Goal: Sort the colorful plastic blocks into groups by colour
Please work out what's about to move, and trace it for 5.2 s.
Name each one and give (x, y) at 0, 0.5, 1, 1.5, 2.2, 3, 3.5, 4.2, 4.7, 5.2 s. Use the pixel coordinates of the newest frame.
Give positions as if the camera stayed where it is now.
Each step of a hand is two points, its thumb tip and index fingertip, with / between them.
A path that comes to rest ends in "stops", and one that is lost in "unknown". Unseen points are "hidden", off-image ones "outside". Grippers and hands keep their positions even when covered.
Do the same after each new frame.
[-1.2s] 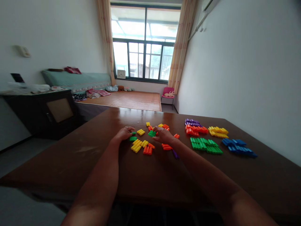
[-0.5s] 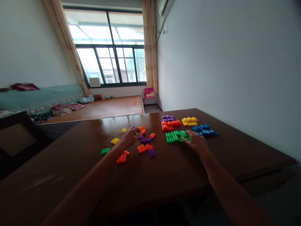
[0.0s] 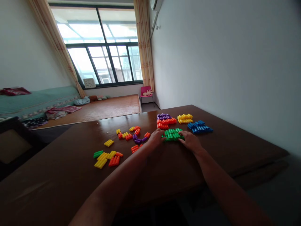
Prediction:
green plastic block: (98, 154) (98, 154) (98, 154) (98, 154) (118, 138) (165, 132) hidden hidden hidden hidden
purple plastic block: (146, 154) (146, 154) (146, 154) (146, 154) (146, 154) (146, 154) (146, 154) (148, 150) (166, 115) hidden
left hand: (166, 139)/(165, 137) (165, 140)/(169, 137) (121, 142)/(124, 140) (99, 158)/(104, 150) (118, 142)/(118, 139) (165, 132)/(163, 132) (118, 141)/(119, 140) (108, 143)/(109, 143) stops
right hand: (179, 139)/(179, 134) (179, 137)/(178, 134) (182, 135)/(179, 130) (151, 146)/(147, 145) (176, 124)/(173, 122) (180, 125)/(177, 123) (154, 149)/(145, 149) (148, 152)/(145, 148) (165, 116)/(167, 115) (154, 121)/(155, 120)

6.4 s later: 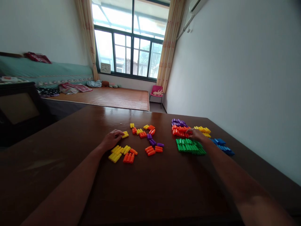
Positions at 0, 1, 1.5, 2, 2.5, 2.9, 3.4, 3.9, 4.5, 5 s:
orange plastic block: (152, 132) (152, 133) (161, 135) (188, 128) (195, 135) (193, 136) hidden hidden hidden hidden
orange plastic block: (151, 127) (151, 127) (151, 127) (151, 127) (151, 127) (151, 127) (151, 127) (154, 132) (152, 132) (165, 129)
right hand: (190, 138)/(187, 135) (153, 135)/(153, 132) (163, 137)/(157, 131) (187, 132)/(185, 127) (194, 138)/(194, 135) (191, 134)/(190, 131) (154, 130)/(153, 127) (156, 131)/(152, 130) (151, 134)/(152, 131) (167, 131)/(166, 127)

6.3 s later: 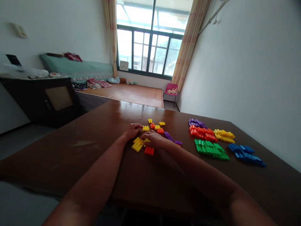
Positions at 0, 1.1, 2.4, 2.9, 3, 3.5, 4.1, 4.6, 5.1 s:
yellow plastic block: (137, 147) (151, 127) (193, 124) (236, 137) (236, 137) (235, 139) hidden hidden hidden
yellow plastic block: (139, 141) (147, 125) (149, 134) stops
yellow plastic block: (162, 124) (162, 124) (162, 124) (162, 124) (162, 124) (162, 124) (162, 124) (163, 125) (172, 124)
right hand: (144, 145)/(140, 139) (151, 131)/(152, 130) (192, 126)/(192, 124) (233, 134)/(238, 136) unknown

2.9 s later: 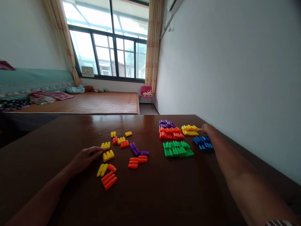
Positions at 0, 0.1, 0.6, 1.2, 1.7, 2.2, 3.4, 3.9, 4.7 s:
yellow plastic block: (128, 134) (128, 134) (128, 134) (128, 134) (130, 136) (138, 134) (201, 130) (198, 132) hidden

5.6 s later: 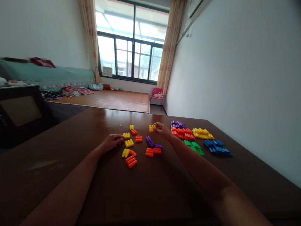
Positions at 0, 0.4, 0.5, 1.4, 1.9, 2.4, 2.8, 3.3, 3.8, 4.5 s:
yellow plastic block: (129, 143) (129, 143) (129, 143) (129, 143) (129, 143) (129, 142) (180, 124) (198, 133) hidden hidden
yellow plastic block: (152, 128) (202, 128) (207, 131) hidden hidden hidden hidden hidden hidden hidden
right hand: (153, 129)/(154, 127) (203, 128)/(205, 128) (209, 131)/(210, 131) (164, 132)/(163, 132) (136, 142)/(133, 139) (129, 147)/(128, 141) (180, 127)/(180, 123) (198, 133)/(200, 131) (185, 127)/(185, 127) (125, 150)/(128, 147)

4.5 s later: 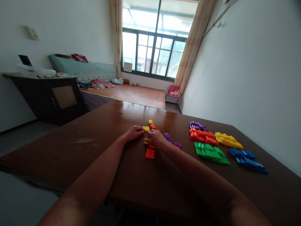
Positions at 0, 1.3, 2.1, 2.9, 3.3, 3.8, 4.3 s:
yellow plastic block: (147, 142) (147, 135) (152, 139) (162, 137) (162, 137) (162, 137) (160, 140)
yellow plastic block: (146, 129) hidden (151, 141) (232, 133) hidden hidden hidden
left hand: (146, 132)/(146, 133) (143, 127)/(142, 127) (144, 127)/(142, 127) (144, 129)/(142, 128) stops
right hand: (145, 141)/(147, 139) (148, 138)/(147, 134) (154, 144)/(152, 137) (229, 131)/(230, 128) unknown

